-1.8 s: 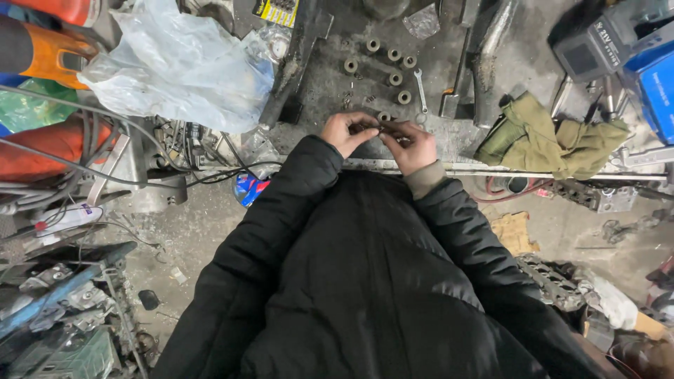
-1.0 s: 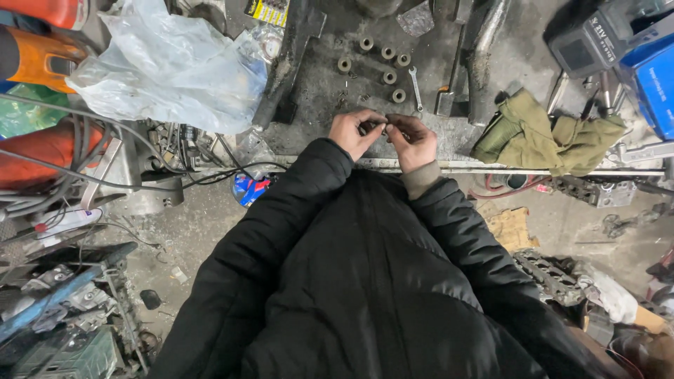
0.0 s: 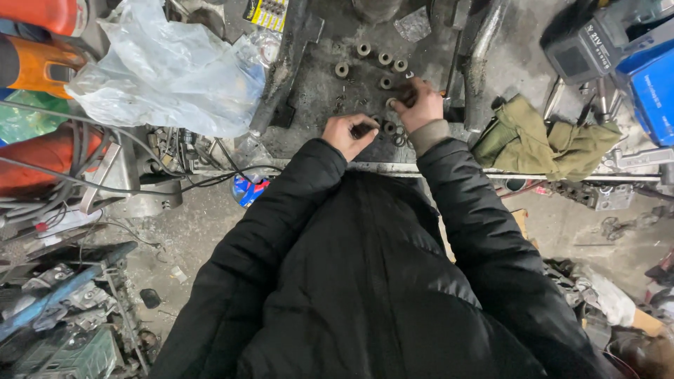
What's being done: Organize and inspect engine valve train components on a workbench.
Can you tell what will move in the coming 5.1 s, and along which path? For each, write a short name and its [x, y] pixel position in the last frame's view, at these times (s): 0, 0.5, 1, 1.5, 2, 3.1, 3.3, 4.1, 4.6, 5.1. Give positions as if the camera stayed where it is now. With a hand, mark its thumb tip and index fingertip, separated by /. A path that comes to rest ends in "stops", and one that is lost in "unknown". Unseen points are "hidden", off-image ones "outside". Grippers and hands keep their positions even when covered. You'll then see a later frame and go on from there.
left hand: [375, 131]/[374, 125] [378, 133]/[378, 126] [383, 131]/[381, 125] [373, 132]/[376, 124] [380, 128]/[381, 119] [348, 140]/[349, 127] [349, 137]/[350, 128] [368, 135]/[365, 119] [352, 135]/[353, 128] [349, 118]/[350, 111]
right hand: [393, 103]/[404, 88] [392, 130]/[387, 130] [392, 144]/[390, 128] [406, 141]/[405, 129] [406, 137]/[403, 134] [385, 137]/[388, 130] [385, 146]/[386, 128] [393, 118]/[394, 113] [385, 87]/[395, 73] [354, 124]/[358, 123]

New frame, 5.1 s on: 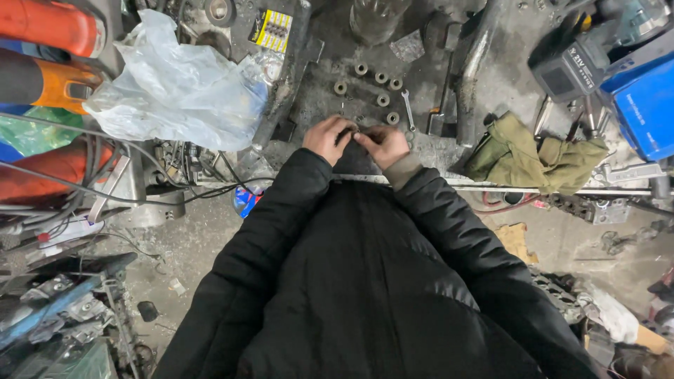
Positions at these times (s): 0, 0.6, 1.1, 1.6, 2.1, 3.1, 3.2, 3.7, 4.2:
left hand: [351, 132]/[352, 126] [331, 130]/[322, 114] [333, 127]/[327, 118] [328, 114]/[325, 105] [324, 105]/[327, 92] [337, 120]/[330, 109] [336, 120]/[331, 109] [340, 117]/[341, 108] [340, 115]/[338, 107]
right hand: [355, 138]/[359, 137] [341, 84]/[344, 77] [340, 88]/[342, 82] [343, 91]/[345, 83] [341, 88]/[345, 76] [362, 68]/[368, 62] [362, 66]/[371, 56] [351, 111]/[351, 106] [348, 114]/[352, 108]

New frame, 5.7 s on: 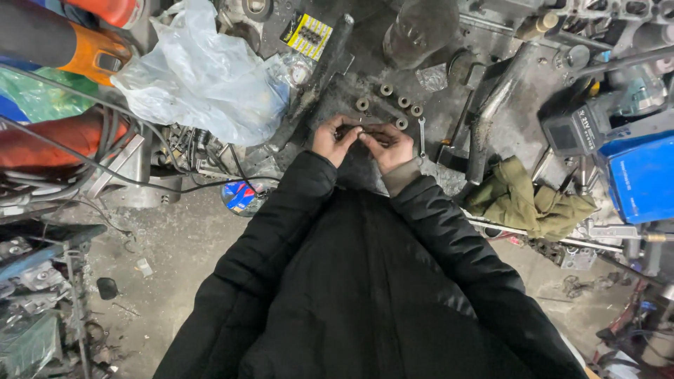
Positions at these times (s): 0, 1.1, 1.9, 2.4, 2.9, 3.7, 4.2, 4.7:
small dark metal valve part: [360, 127] [328, 124] [373, 133] [373, 131] [372, 132] [373, 139] [374, 144] [363, 133]
left hand: [359, 127]/[358, 124] [332, 125]/[330, 120] [369, 134]/[372, 133] [370, 130]/[372, 128] [370, 132]/[371, 131] [355, 128]/[363, 116] [370, 146]/[368, 139] [367, 136]/[363, 129]
right hand: [364, 136]/[366, 128] [374, 126]/[366, 104] [380, 136]/[385, 130] [374, 137]/[379, 129] [376, 138]/[380, 133] [398, 105]/[409, 97] [376, 150]/[379, 138] [399, 117]/[406, 112]

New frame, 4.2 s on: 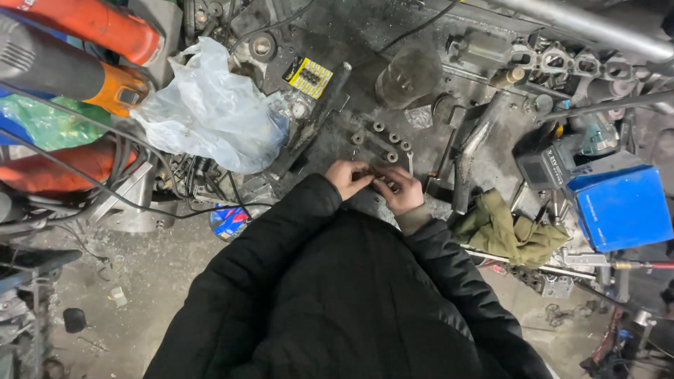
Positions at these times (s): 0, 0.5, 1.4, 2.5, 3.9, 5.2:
small dark metal valve part: [374, 175] [362, 164] hidden [361, 161] [360, 158] hidden
left hand: [370, 177]/[368, 170] [367, 167]/[362, 161] [352, 172]/[350, 160] [364, 163]/[360, 158] [363, 163]/[363, 159] [353, 167]/[359, 159]
right hand: [376, 181]/[379, 170] [397, 151]/[403, 147] [374, 173]/[375, 171] [392, 155]/[397, 137] [385, 152]/[388, 148] [372, 163]/[374, 153]

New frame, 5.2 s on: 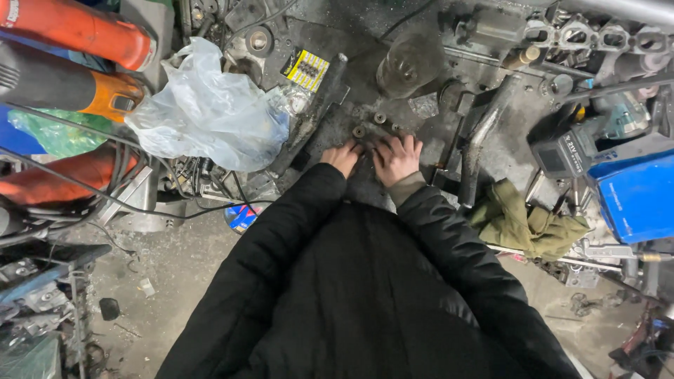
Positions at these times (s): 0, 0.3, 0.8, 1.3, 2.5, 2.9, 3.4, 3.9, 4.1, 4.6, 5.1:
small dark metal valve part: hidden [371, 157] [388, 155] [383, 153] [382, 156] [381, 159] [379, 157] [355, 143] [357, 147] [372, 158] [378, 165]
left hand: [357, 156]/[363, 148] [370, 158]/[369, 150] [386, 155]/[381, 151] [382, 156]/[383, 150] [382, 159]/[382, 155] [380, 162]/[378, 151] [379, 161]/[378, 155] [354, 146]/[352, 139] [356, 150]/[353, 143] [371, 162]/[370, 156] [375, 165]/[374, 157]
right hand: [374, 152]/[376, 141] [375, 167]/[379, 154] [391, 161]/[394, 156] [420, 136]/[422, 132] [418, 136]/[419, 132] [408, 136]/[412, 131] [404, 136]/[411, 135] [366, 162]/[370, 153] [368, 166]/[371, 156] [401, 163]/[408, 153] [383, 172]/[384, 164]

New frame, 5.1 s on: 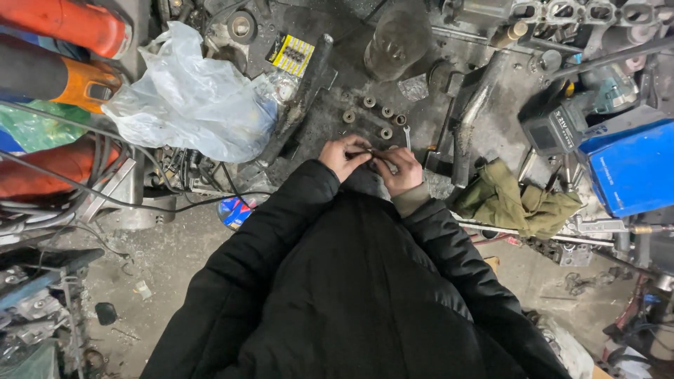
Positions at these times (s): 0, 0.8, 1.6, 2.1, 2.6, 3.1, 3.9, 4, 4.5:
small dark metal valve part: [372, 154] [373, 155] [363, 172] [364, 157] hidden hidden hidden hidden hidden
left hand: [369, 155]/[367, 146] [370, 158]/[366, 151] [366, 181]/[375, 169] [367, 164]/[367, 155] [360, 153]/[368, 144] [409, 131]/[413, 116] [367, 155]/[373, 146] [366, 155]/[374, 150] [377, 160]/[375, 151]
right hand: [376, 161]/[378, 152] [376, 160]/[377, 153] [372, 189]/[368, 180] [399, 161]/[405, 159] [397, 154]/[405, 156] [398, 155]/[412, 145] [411, 162]/[415, 152] [415, 166]/[418, 153] [406, 173]/[404, 166]

